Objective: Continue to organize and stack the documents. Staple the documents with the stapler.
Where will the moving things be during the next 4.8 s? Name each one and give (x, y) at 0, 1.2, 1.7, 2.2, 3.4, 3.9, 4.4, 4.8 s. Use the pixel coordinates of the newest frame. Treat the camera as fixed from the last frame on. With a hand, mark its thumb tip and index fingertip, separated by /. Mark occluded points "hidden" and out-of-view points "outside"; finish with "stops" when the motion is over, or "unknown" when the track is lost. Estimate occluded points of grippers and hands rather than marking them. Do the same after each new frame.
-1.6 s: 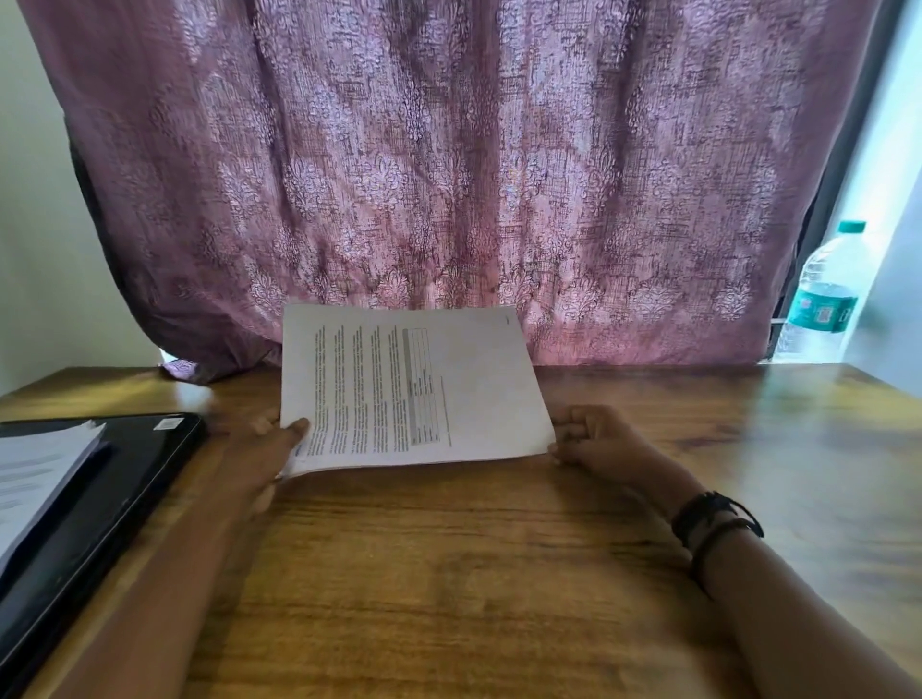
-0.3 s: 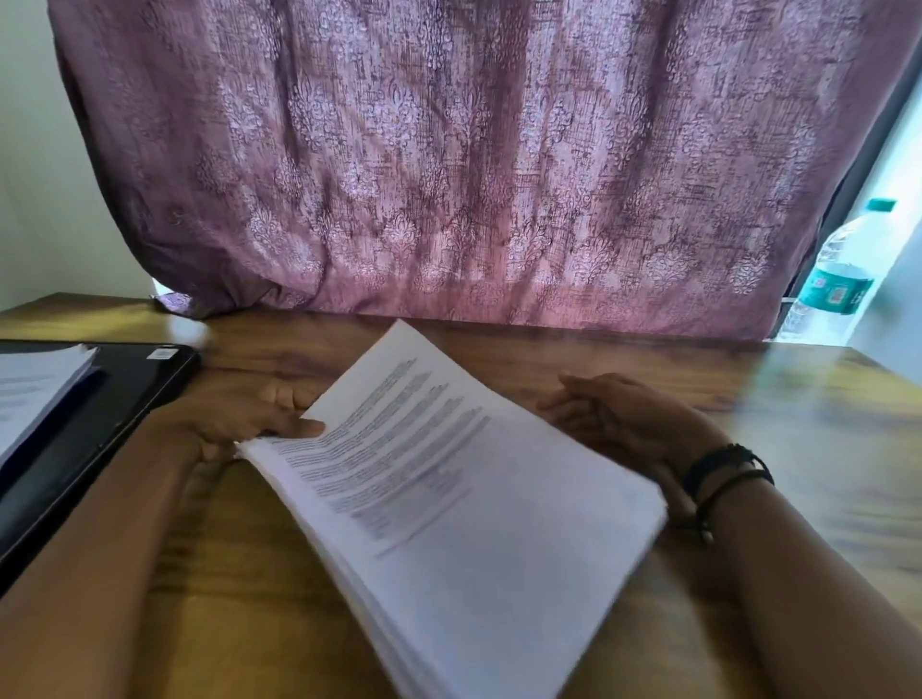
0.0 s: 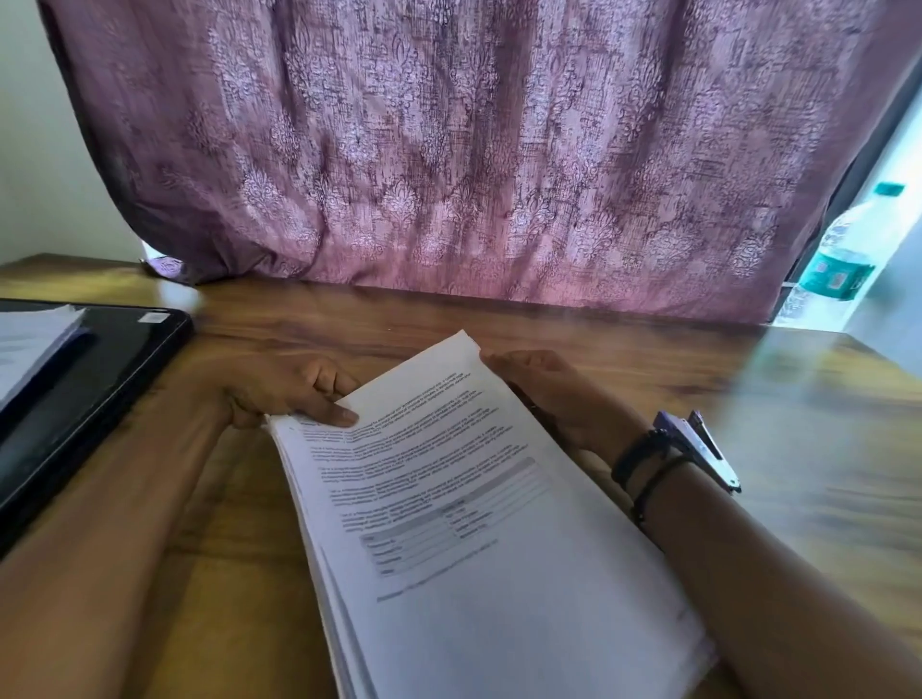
stack of printed documents: (475, 540) (435, 269) (448, 303) (459, 335) (460, 346) (495, 347) (504, 340) (506, 340)
small purple and silver stapler: (702, 450) (702, 450) (702, 450) hidden (537, 382) (455, 422) (450, 416) (450, 413)
left hand: (348, 429)/(373, 431) (313, 299)/(319, 301) unknown
right hand: (486, 354)/(469, 379) (545, 328)/(546, 310) unknown

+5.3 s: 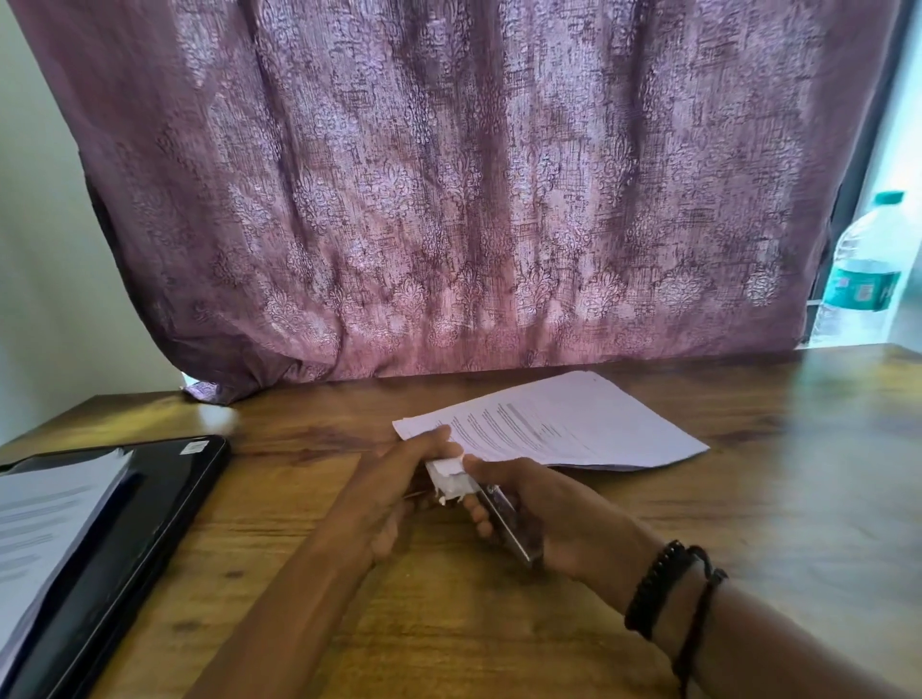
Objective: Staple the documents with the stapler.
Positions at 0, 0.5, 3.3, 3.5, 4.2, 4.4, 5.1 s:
stack of printed documents: (550, 424) (485, 425) (459, 402) (451, 407) (411, 400) (271, 430) (16, 608)
small purple and silver stapler: (500, 515) (491, 576) stops
left hand: (457, 437)/(463, 447) (410, 452)/(374, 428) (359, 440)/(358, 434) (355, 440)/(359, 436) (272, 415)/(239, 390) (186, 464)/(83, 497) outside
right hand: (460, 461)/(462, 463) (448, 478)/(498, 499) (564, 381)/(587, 377) (591, 443)/(582, 417) (527, 409)/(529, 387) (380, 454)/(408, 435) (120, 678)/(176, 627)

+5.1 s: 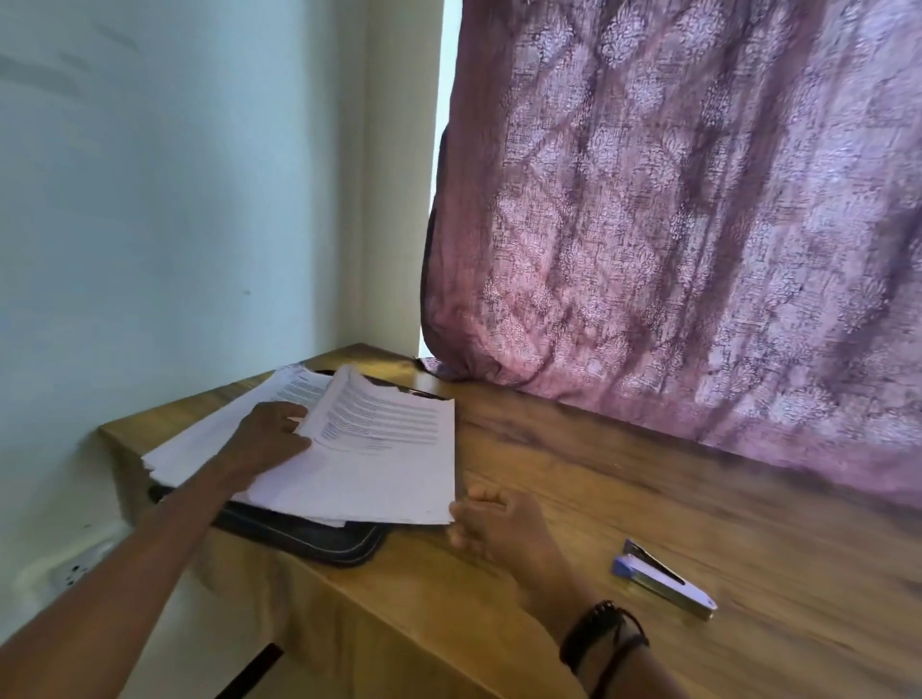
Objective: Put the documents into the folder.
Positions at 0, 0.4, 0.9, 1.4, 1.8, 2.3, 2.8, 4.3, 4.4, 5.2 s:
stack of printed documents: (372, 454) (364, 463) (360, 457) (356, 455) (341, 457) (335, 449) (390, 476) (684, 550) (688, 543) (718, 549)
stack of printed documents: (230, 425) (230, 425) (230, 425) (230, 425) (230, 425) (237, 432) (333, 401) hidden hidden (635, 430)
small purple and silver stapler: (663, 579) (659, 576) (515, 501) (249, 387) (213, 406) (206, 415) (198, 425) stops
left hand: (307, 448)/(301, 421) (469, 480)/(460, 436) (524, 522)/(528, 490) (254, 399)/(244, 395) (208, 422)/(199, 423) (259, 391)/(239, 415) (347, 448)/(337, 429) (672, 488)/(656, 489) (641, 464)/(652, 473) (583, 375)/(593, 382)
right hand: (447, 510)/(460, 502) (664, 604)/(689, 595) (524, 502)/(521, 493) (412, 461)/(440, 442) (407, 468)/(441, 434) (394, 463)/(412, 436) (429, 492)/(431, 468) (751, 548)/(752, 561) (757, 549)/(746, 555) (781, 554)/(776, 523)

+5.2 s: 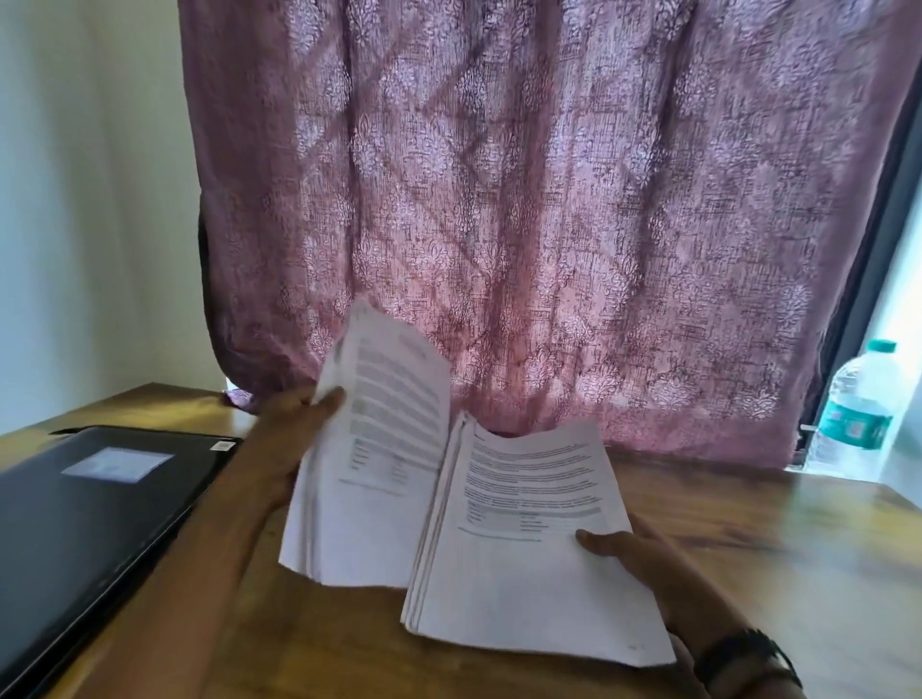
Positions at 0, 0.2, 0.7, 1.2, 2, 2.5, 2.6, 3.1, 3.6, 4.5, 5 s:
stack of printed documents: (533, 548) (541, 567) (613, 545) (555, 387) (537, 416) (627, 588) (674, 615) (755, 673) stops
stack of printed documents: (372, 454) (395, 367) (499, 528) hidden hidden hidden hidden hidden hidden hidden hidden
black zippered folder: (86, 526) (86, 526) (86, 526) (86, 526) (86, 526) (86, 526) (86, 526) (86, 526) (86, 526) (401, 537) (445, 548)
left hand: (346, 391)/(357, 397) (326, 295)/(346, 301) (441, 458)/(440, 471) (471, 403)/(469, 377) (471, 463)/(456, 444) (571, 566)/(561, 541) (613, 597)/(592, 567) (555, 616)/(506, 554) outside (287, 568)/(279, 582) (328, 600)/(317, 595)
right hand: (574, 543)/(574, 509) (570, 538)/(575, 499) (580, 511)/(571, 478) (604, 448)/(616, 413) (579, 497)/(604, 481) (717, 626)/(731, 603) (784, 677)/(793, 646) (713, 656)/(752, 635) (106, 618)/(115, 638) (465, 615)/(486, 586) (513, 660)/(553, 632)

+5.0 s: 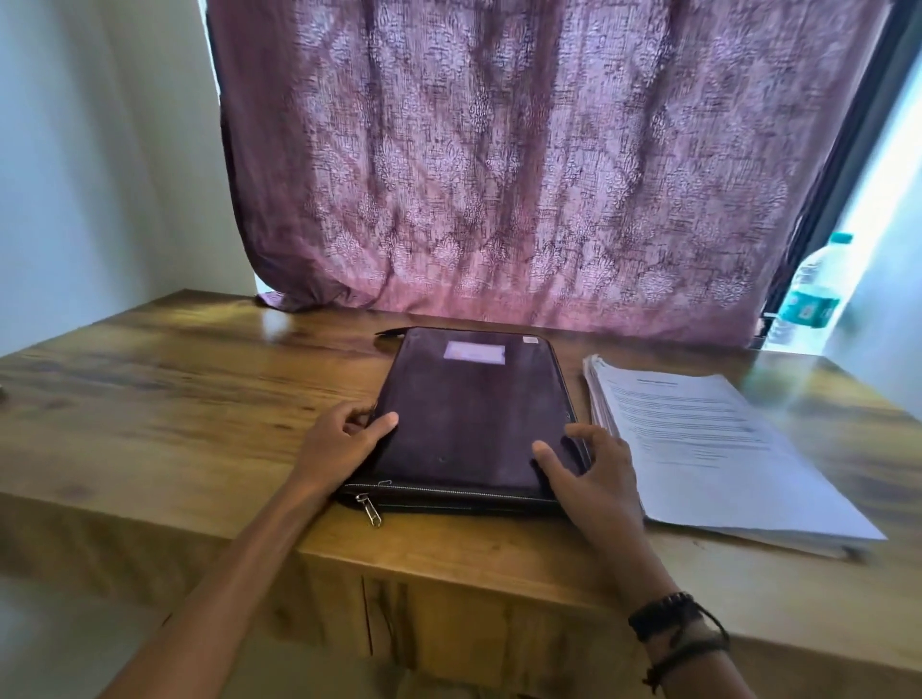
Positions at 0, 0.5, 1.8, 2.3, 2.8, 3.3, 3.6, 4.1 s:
black zippered folder: (464, 415) (455, 424) (469, 442) (469, 442) (474, 443) (473, 446) (472, 447) (443, 456)
left hand: (403, 413)/(388, 419) (379, 429)/(370, 399) (379, 519)/(359, 464) (350, 525)/(355, 471) (370, 522)/(368, 475) (376, 523)/(370, 477) (370, 520)/(369, 475) (303, 511)/(302, 471)
right hand: (535, 445)/(561, 431) (487, 476)/(501, 434) (445, 535)/(447, 510) (369, 535)/(379, 543) (403, 537)/(399, 541) (401, 537)/(398, 546) (403, 537)/(398, 546) (558, 559)/(561, 566)

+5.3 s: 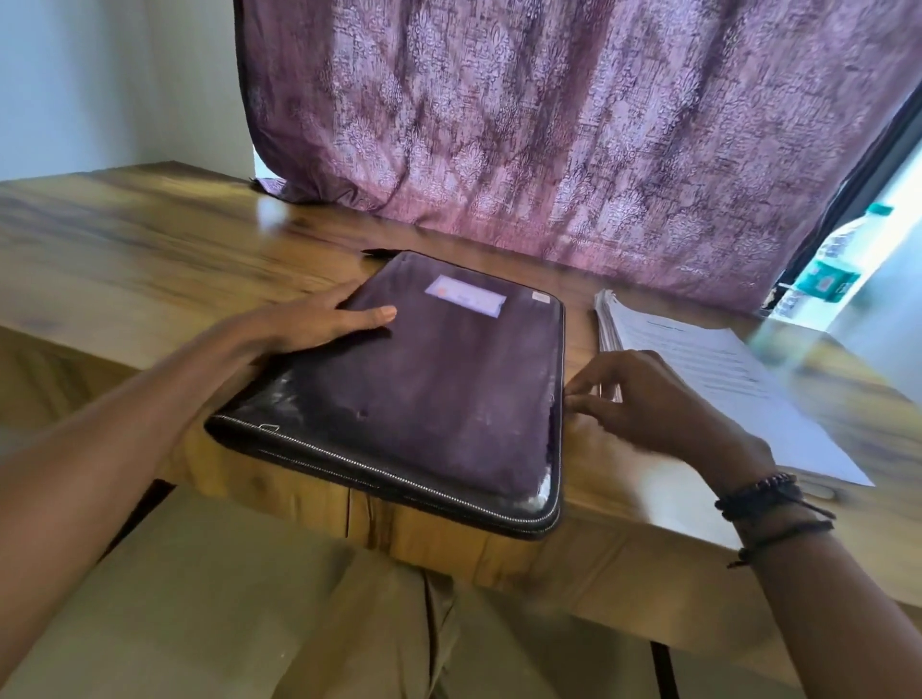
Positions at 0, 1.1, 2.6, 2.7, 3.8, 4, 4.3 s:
black zippered folder: (425, 389) (412, 422) (421, 331) (397, 316) (327, 350) (342, 351) (357, 336)
left hand: (405, 319)/(406, 298) (388, 315)/(390, 280) (424, 146)/(431, 117) (373, 168)/(389, 135) (392, 265)/(390, 253) (412, 274)/(412, 288) (446, 278)/(411, 274)
right hand: (565, 402)/(569, 404) (447, 257)/(447, 252) (521, 269)/(521, 265) (512, 282)/(513, 275) (493, 294)/(501, 267) (498, 304)/(508, 282) (510, 307)/(512, 304)

